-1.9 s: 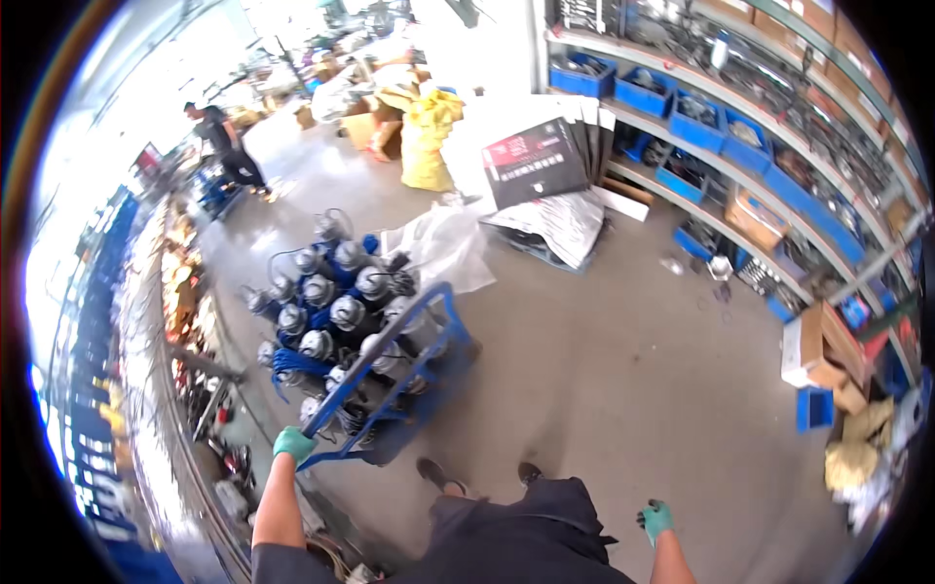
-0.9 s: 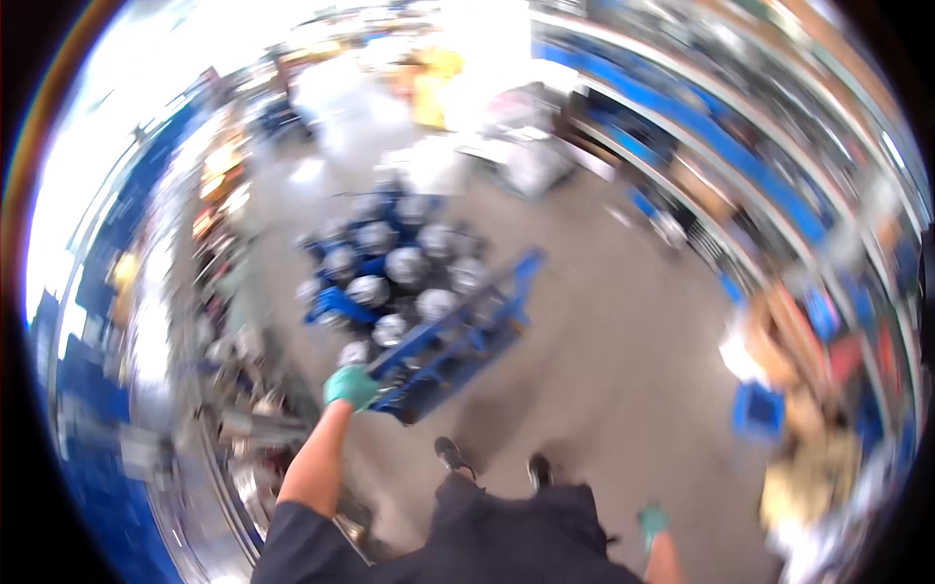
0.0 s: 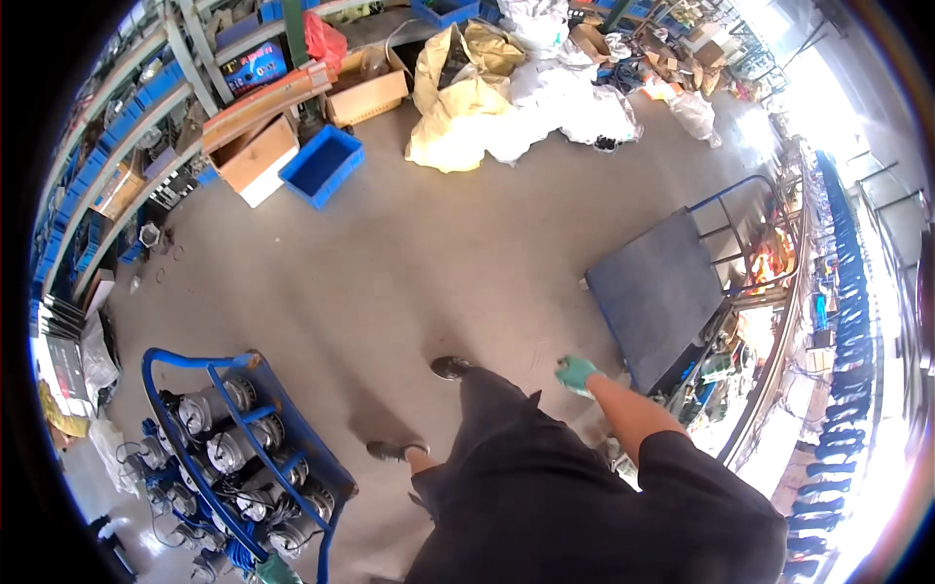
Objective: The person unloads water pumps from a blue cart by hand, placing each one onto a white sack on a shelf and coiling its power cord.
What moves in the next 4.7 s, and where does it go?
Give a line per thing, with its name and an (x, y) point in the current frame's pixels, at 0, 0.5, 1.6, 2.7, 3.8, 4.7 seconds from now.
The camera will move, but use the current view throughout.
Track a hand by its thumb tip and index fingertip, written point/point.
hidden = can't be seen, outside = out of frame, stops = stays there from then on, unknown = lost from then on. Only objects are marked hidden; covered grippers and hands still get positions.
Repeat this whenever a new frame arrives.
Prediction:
blue platform cart with pumps: (248, 467) (310, 435) (467, 393) (470, 377) (654, 279) (721, 204)
left hand: (266, 544)/(271, 554) (360, 509)/(360, 526) (554, 425)/(522, 439) (526, 412)/(523, 419) (741, 280)/(743, 295) (823, 201)/(822, 209)
right hand: (559, 372)/(561, 358) (659, 373)/(657, 369) (713, 332)/(711, 325) (722, 268)/(720, 266) (701, 159)/(692, 158) (754, 111)/(748, 120)

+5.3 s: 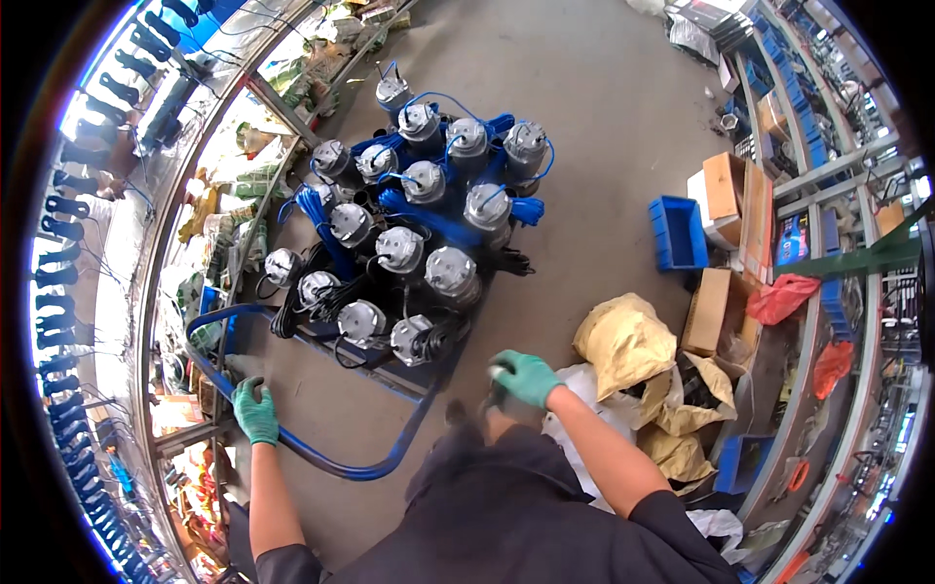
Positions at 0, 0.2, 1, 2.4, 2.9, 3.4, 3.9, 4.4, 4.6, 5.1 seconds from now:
blue platform cart with pumps: (397, 277) (402, 271) (421, 199) stops
gray metal water pump: (524, 153) (524, 153) (524, 153) (644, 54) (754, 124) (802, 173) (817, 205) (833, 228) (834, 237) (819, 235)
coiled blue power cord: hidden hidden (510, 118) (606, 50) (682, 158) (744, 167) (780, 197) (798, 221) (799, 228) (791, 225)
left hand: (261, 390)/(258, 381) (261, 388)/(258, 382) (499, 222)/(496, 218) (572, 127)/(551, 99) (697, 167)/(692, 159) (756, 189)/(752, 182) (777, 206)/(776, 209) (796, 228)/(791, 234) (796, 235)/(790, 240) (781, 225)/(781, 227)
right hand: (493, 371)/(495, 363) (554, 346)/(554, 341) (570, 159)/(571, 160) (667, 74)/(678, 86) (793, 111)/(792, 123) (831, 167)/(827, 175) (845, 208)/(837, 205) (863, 229)/(854, 225) (864, 237)/(856, 235) (851, 245)/(844, 243)

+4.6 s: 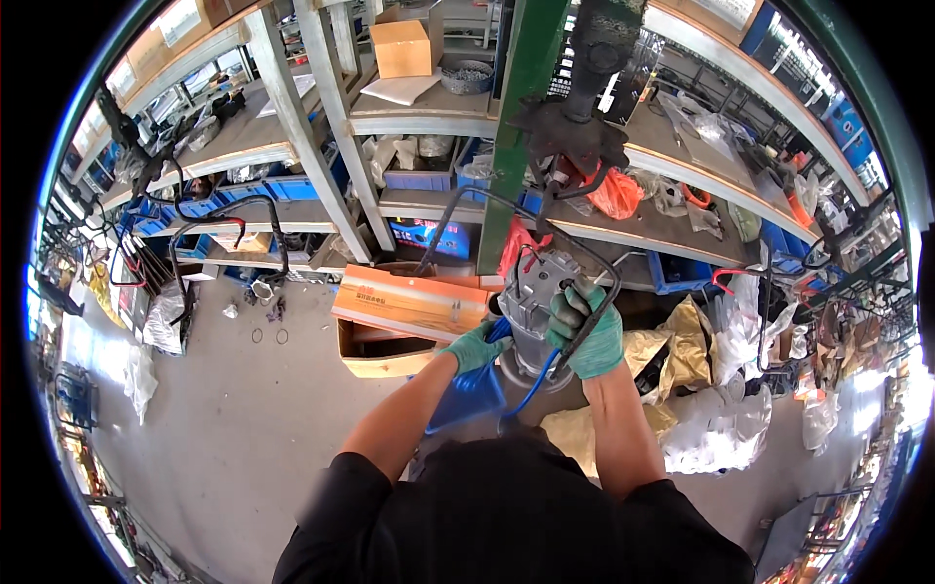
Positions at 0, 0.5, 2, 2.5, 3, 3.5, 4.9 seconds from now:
gray metal water pump: (541, 307) (520, 314) (484, 385) stops
coiled blue power cord: (497, 333) (478, 327) (454, 506) (472, 525) (466, 520) (441, 526) (453, 518)
left hand: (512, 343)/(499, 325) (482, 346)/(470, 326) (399, 505)/(412, 491) (441, 533)/(449, 514) (428, 545)/(429, 510) (417, 544)/(408, 517) (424, 534)/(432, 516)
right hand: (583, 278)/(585, 311) (576, 293)/(581, 321) (524, 467)/(501, 472) (486, 513)/(484, 507) (451, 548)/(452, 530) (429, 545)/(438, 535) (477, 532)/(474, 513)

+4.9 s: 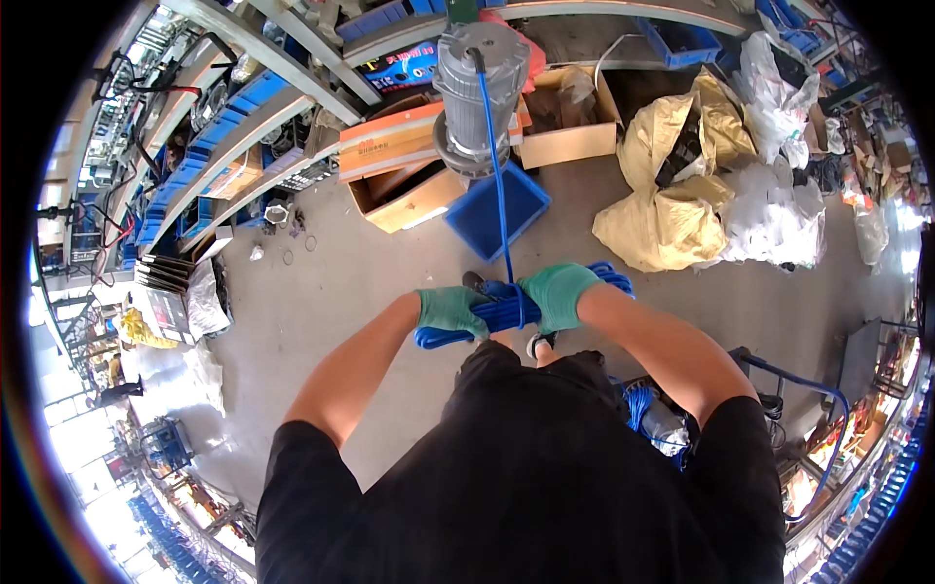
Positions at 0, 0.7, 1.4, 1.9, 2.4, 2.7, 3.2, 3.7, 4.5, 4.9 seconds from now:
coiled blue power cord: (514, 308) (516, 255) (524, 188) (503, 186) (376, 63) outside outside outside stops
left hand: (484, 339)/(490, 316) (452, 273)/(463, 274) (440, 215)/(446, 235) outside outside outside (324, 16)/(317, 15) (386, 155)/(390, 149) (412, 308)/(410, 308) (482, 276)/(476, 274)
right hand: (547, 319)/(537, 298) (561, 263)/(548, 226) (563, 200)/(553, 172) (553, 215)/(551, 171) (442, 9)/outside unknown

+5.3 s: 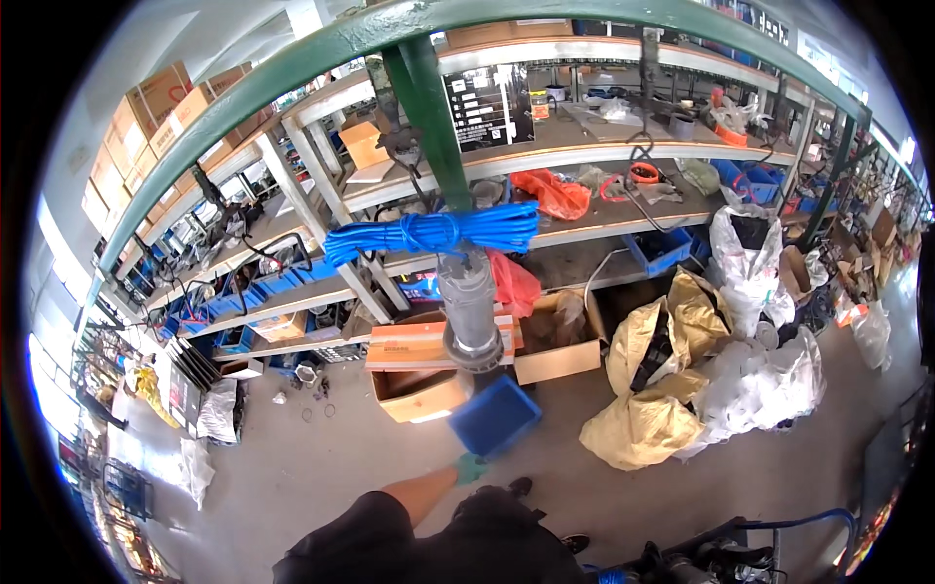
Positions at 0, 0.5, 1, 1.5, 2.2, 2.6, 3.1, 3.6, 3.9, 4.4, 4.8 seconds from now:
gray metal water pump: outside outside outside outside outside (681, 582) (701, 503) (669, 356) (616, 306) (626, 194) (624, 163)
coiled blue power cord: outside outside outside outside (604, 571) (628, 562) (637, 514) (624, 423) (587, 398) (581, 317) (581, 297)
left hand: (485, 475)/(485, 469) (461, 494)/(456, 493) (473, 482)/(469, 478) (467, 483)/(466, 481) (485, 487)/(482, 484) (541, 505)/(540, 498) (619, 523)/(616, 518) (612, 444)/(618, 445) (574, 414)/(580, 413) unknown
right hand: (650, 559)/(652, 557) outside outside outside outside outside (729, 522)/(715, 545) (701, 351)/(695, 325) (637, 315)/(623, 288) (617, 246)/(619, 233) (612, 220)/(614, 218)

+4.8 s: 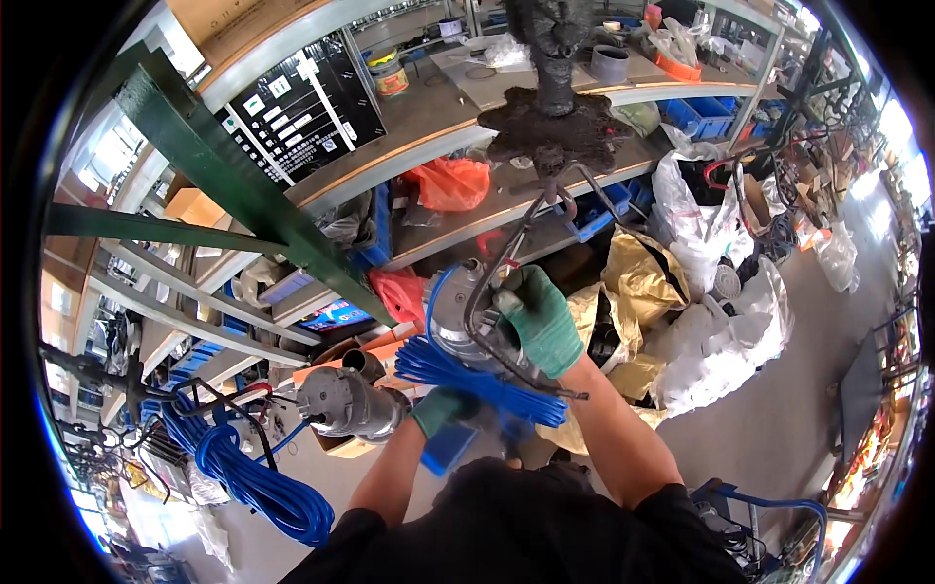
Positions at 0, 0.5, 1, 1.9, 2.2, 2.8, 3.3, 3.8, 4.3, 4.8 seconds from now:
gray metal water pump: (475, 321) (488, 298) (530, 353) (618, 433) (637, 483) stops
coiled blue power cord: (479, 383) (477, 373) (472, 386) (501, 398) (463, 441) (506, 531) (538, 523) (556, 549) (536, 563) (510, 576)
right hand: (500, 291)/(505, 281) (523, 277)/(527, 272) (512, 384)/(538, 332) (586, 445)/(582, 432) (586, 505)/(589, 479) (592, 549)/(585, 534) (619, 552)/(617, 535) (635, 566)/(635, 557) outside/(581, 568) outside/(539, 578)

